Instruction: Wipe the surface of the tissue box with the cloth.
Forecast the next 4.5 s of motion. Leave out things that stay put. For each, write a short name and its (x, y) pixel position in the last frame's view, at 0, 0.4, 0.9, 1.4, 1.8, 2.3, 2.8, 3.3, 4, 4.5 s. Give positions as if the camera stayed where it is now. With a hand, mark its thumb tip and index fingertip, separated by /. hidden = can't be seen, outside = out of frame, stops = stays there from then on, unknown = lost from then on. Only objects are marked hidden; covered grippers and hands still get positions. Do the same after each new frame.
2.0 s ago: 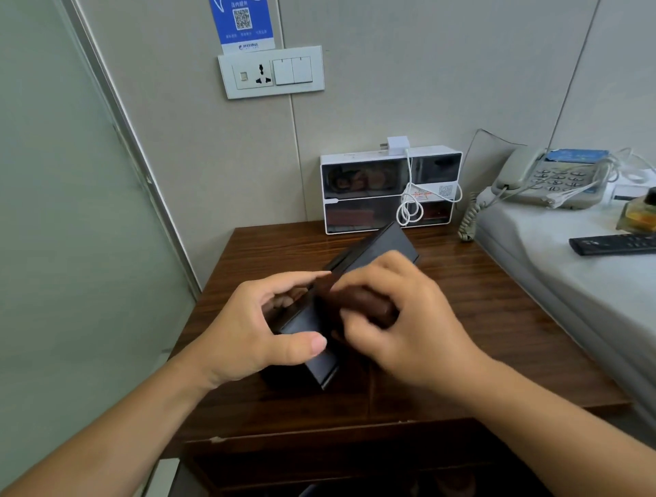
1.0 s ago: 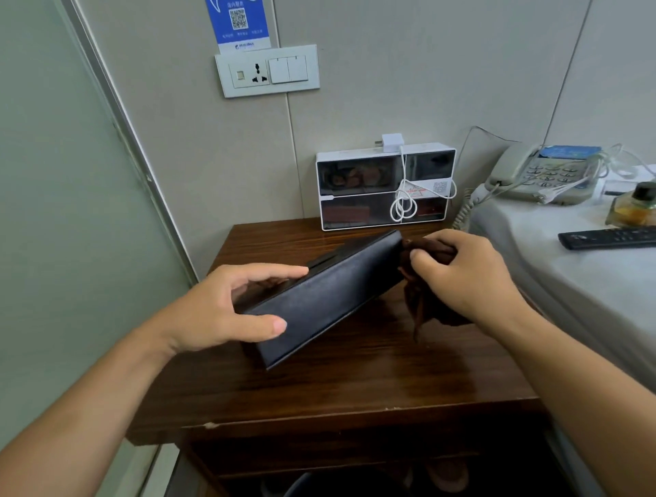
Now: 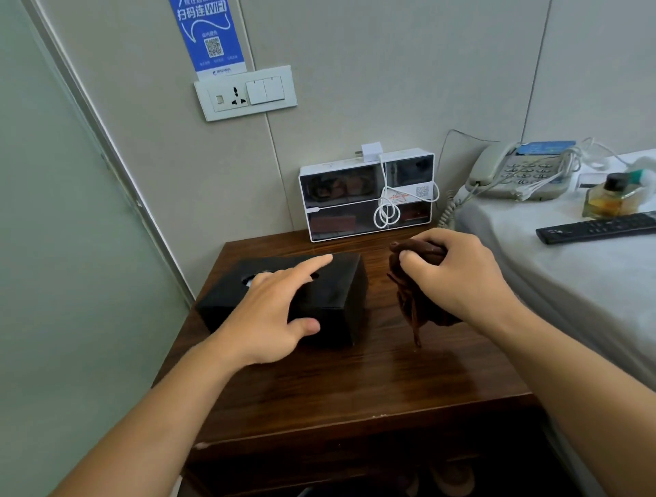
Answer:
black tissue box: (290, 295) (306, 291) (312, 277) (299, 287) (298, 283) (297, 284) (293, 278) (314, 242) (296, 256) (278, 278)
dark brown cloth: (418, 287) (411, 287) (391, 262) (367, 288) (366, 298) (392, 261) (380, 283) (422, 248) (400, 268) (390, 283)
left hand: (319, 319)/(326, 248) (302, 319)/(327, 255) (298, 306)/(338, 266) (328, 305)/(332, 276) (316, 305)/(323, 277) (319, 304)/(326, 275) (320, 303)/(321, 274) (296, 262)/(300, 227) (199, 247)/(215, 222) (205, 304)/(192, 238)
right hand: (406, 252)/(405, 253) (399, 253)/(397, 253) (382, 251)/(374, 229) (350, 298)/(347, 264) (343, 312)/(334, 287) (372, 255)/(366, 240) (357, 279)/(350, 264) (408, 224)/(406, 207) (382, 246)/(377, 229) (372, 260)/(366, 245)

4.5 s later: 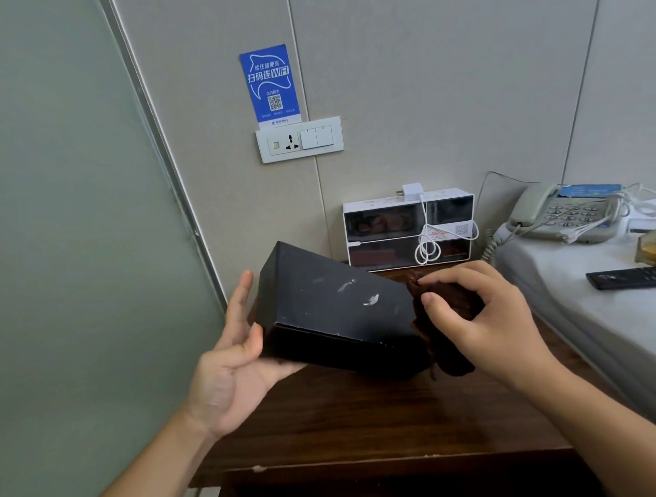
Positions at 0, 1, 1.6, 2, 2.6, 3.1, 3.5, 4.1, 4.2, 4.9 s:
black tissue box: (340, 313) (344, 342) (362, 332) (371, 329) (363, 347) (370, 340) (370, 336) (362, 340) stops
dark brown cloth: (446, 323) (425, 331) (336, 369) (313, 360) (330, 331) (339, 354) (333, 380) (376, 347) (376, 347) (379, 330)
left hand: (282, 333)/(264, 272) (330, 413)/(283, 301) (333, 423)/(299, 311) (330, 422)/(306, 319) (335, 421)/(309, 311) (333, 427)/(306, 307) (324, 424)/(305, 306) (328, 421)/(282, 298) (333, 422)/(282, 297) (353, 405)/(322, 288)
right hand: (427, 300)/(421, 285) (406, 314)/(400, 293) (334, 392)/(325, 352) (305, 378)/(297, 349) (311, 330)/(304, 308) (330, 376)/(320, 344) (326, 410)/(313, 376) (367, 367)/(363, 338) (365, 368)/(363, 340) (373, 343)/(368, 317)

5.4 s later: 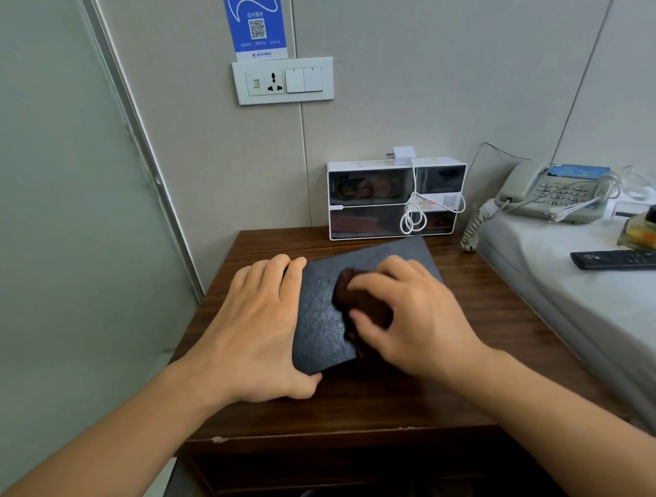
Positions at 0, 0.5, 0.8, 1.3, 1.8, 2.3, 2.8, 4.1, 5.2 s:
black tissue box: (343, 305) (343, 305) (352, 293) (364, 295) (363, 295) (356, 296) (362, 295) (365, 291) (411, 254)
dark brown cloth: (363, 302) (394, 273) (367, 330) (428, 266) (439, 286) (413, 258) (438, 312) (486, 353) (487, 315)
left hand: (324, 390)/(299, 264) (328, 379)/(305, 250) (332, 369)/(314, 247) (352, 355)/(329, 249) (357, 355)/(332, 250) (353, 358)/(325, 249) (352, 364)/(322, 248) (306, 329)/(297, 268) (370, 276)/(369, 250)
right hand: (352, 316)/(349, 290) (385, 273)/(386, 249) (357, 352)/(351, 319) (418, 261)/(418, 242) (431, 292)/(428, 277) (397, 247)/(398, 232) (421, 318)/(423, 290) (451, 339)/(443, 259) (466, 285)/(459, 254)

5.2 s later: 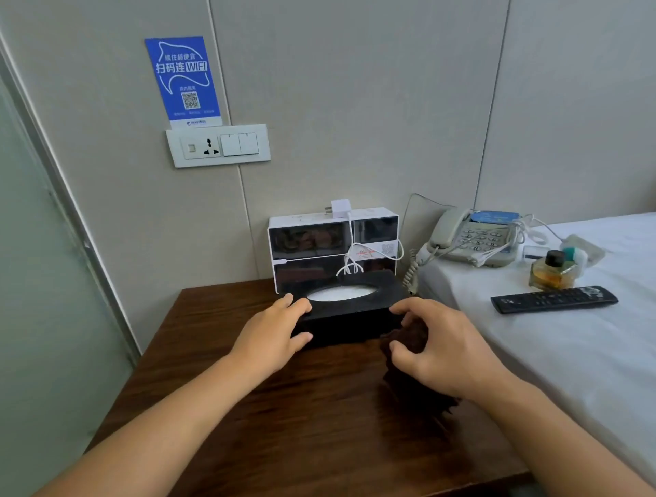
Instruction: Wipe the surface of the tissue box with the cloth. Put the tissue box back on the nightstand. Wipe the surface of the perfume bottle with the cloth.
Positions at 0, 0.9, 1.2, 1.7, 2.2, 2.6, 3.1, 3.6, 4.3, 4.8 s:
dark brown cloth: (415, 374) (399, 289) (393, 293) (390, 294) (412, 301) (604, 350) outside outside (365, 320) (294, 373)
amber glass perfume bottle: (552, 273) (552, 273) (552, 273) (552, 273) (552, 273) (552, 273) (555, 265) (551, 246) (280, 341) (262, 372)
white charger with cable: (352, 244) (351, 228) (345, 196) (345, 203) stops
left hand: (310, 335)/(310, 307) (344, 240)/(343, 247) (333, 191)/(327, 194) (330, 211)/(325, 192) (377, 280)/(384, 250) (499, 306)/(506, 271) (593, 283)/(541, 251) (579, 253)/(548, 248) (275, 362)/(279, 304) (272, 384)/(274, 334)
right hand: (392, 346)/(388, 311) (379, 268)/(376, 246) (376, 274)/(372, 254) (375, 275)/(373, 256) (391, 281)/(390, 259) (557, 310)/(550, 281) outside outside (350, 273)/(356, 257) (274, 373)/(284, 331)

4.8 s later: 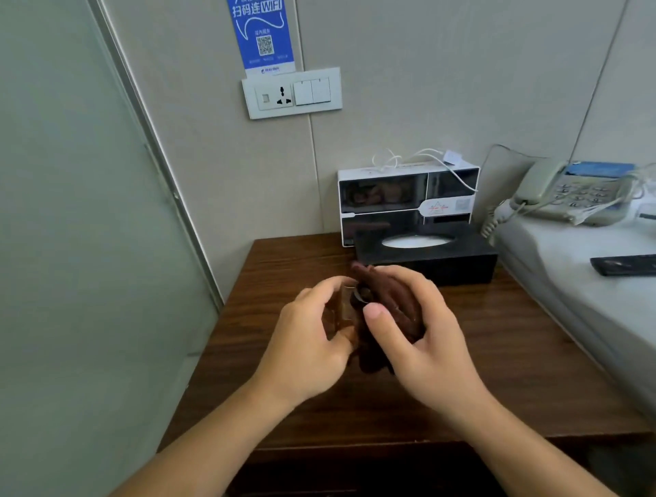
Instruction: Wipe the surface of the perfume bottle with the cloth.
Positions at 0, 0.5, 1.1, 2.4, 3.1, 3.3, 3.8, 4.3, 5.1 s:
dark brown cloth: (387, 313) (389, 334) (415, 307) (446, 290) (430, 301) (407, 331) (376, 368) (410, 339) (446, 317)
amber glass perfume bottle: (346, 313) (349, 295) (358, 292) (362, 302) (383, 312) (375, 299) (354, 282) (320, 277) (364, 295)
left hand: (359, 323)/(361, 278) (356, 302)/(359, 277) (349, 293)/(361, 268) (384, 307)/(369, 275) (382, 314)/(384, 273) (367, 308)/(368, 262) (353, 284)/(351, 254) (330, 285)/(315, 252) (373, 301)/(366, 279)
right hand: (369, 311)/(375, 273) (371, 332)/(377, 302) (395, 296)/(407, 269) (431, 272)/(443, 250) (424, 283)/(414, 263) (421, 291)/(396, 281) (373, 333)/(360, 318) (403, 307)/(393, 299) (428, 288)/(424, 278)

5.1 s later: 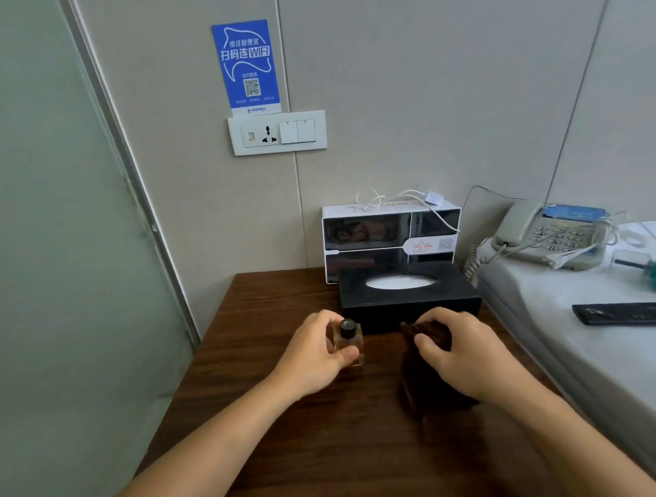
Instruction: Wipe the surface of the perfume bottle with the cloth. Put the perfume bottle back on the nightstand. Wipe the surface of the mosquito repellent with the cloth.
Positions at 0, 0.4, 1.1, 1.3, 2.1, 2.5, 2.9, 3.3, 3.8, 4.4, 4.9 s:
dark brown cloth: (433, 369) (429, 337) (414, 337) (416, 339) (446, 346) (588, 318) outside outside outside (400, 321) (356, 356)
amber glass perfume bottle: (347, 342) (353, 321) (317, 311) (327, 309) (365, 315) hidden hidden hidden (364, 308) stops
teal and white mosquito repellent: (651, 274) (651, 274) (651, 274) (651, 274) (651, 274) (651, 274) (651, 274) outside (632, 237) (339, 341) (326, 367)
left hand: (356, 348)/(349, 323) (363, 324)/(352, 303) (325, 314)/(314, 293) (335, 311)/(322, 287) (377, 318)/(337, 288) (510, 270)/(495, 252) (651, 274)/(635, 260) outside (653, 268)/outside (359, 376)/(357, 306) (340, 386)/(339, 321)
right hand: (413, 337)/(409, 326) (415, 316)/(416, 286) (405, 318)/(403, 299) (408, 320)/(406, 302) (438, 323)/(433, 300) (575, 285)/(560, 274) outside outside outside (375, 309)/(385, 265) (339, 368)/(334, 338)

